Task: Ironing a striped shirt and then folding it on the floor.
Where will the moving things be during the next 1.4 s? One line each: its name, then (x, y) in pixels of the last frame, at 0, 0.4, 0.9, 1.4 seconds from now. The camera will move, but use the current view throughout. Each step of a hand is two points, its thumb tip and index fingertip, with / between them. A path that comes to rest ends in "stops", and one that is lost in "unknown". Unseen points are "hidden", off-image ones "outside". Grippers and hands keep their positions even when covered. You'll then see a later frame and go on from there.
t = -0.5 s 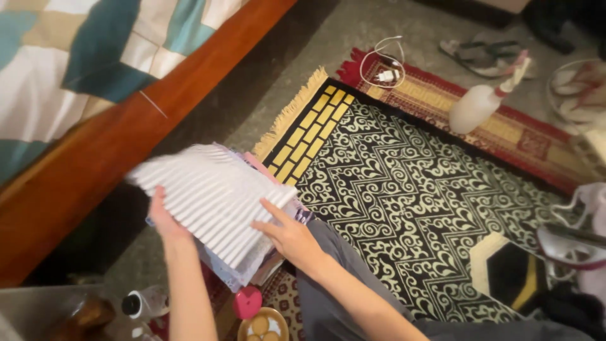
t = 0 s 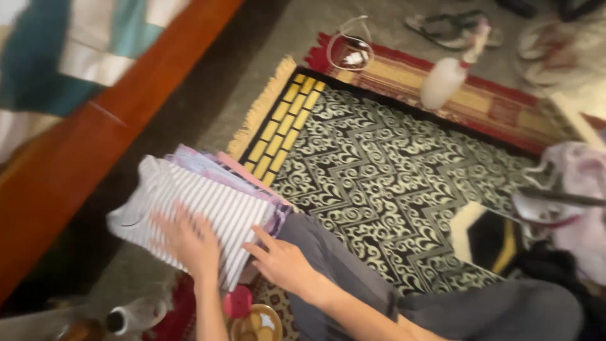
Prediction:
folded white striped shirt: (194, 220) (236, 202) hidden hidden
left hand: (197, 220)/(172, 208) (299, 207)/(282, 198) (481, 286)/(480, 263) (461, 279)/(438, 256)
right hand: (256, 267)/(246, 248) (348, 266)/(348, 252) (538, 302)/(539, 296) (560, 271)/(583, 279)

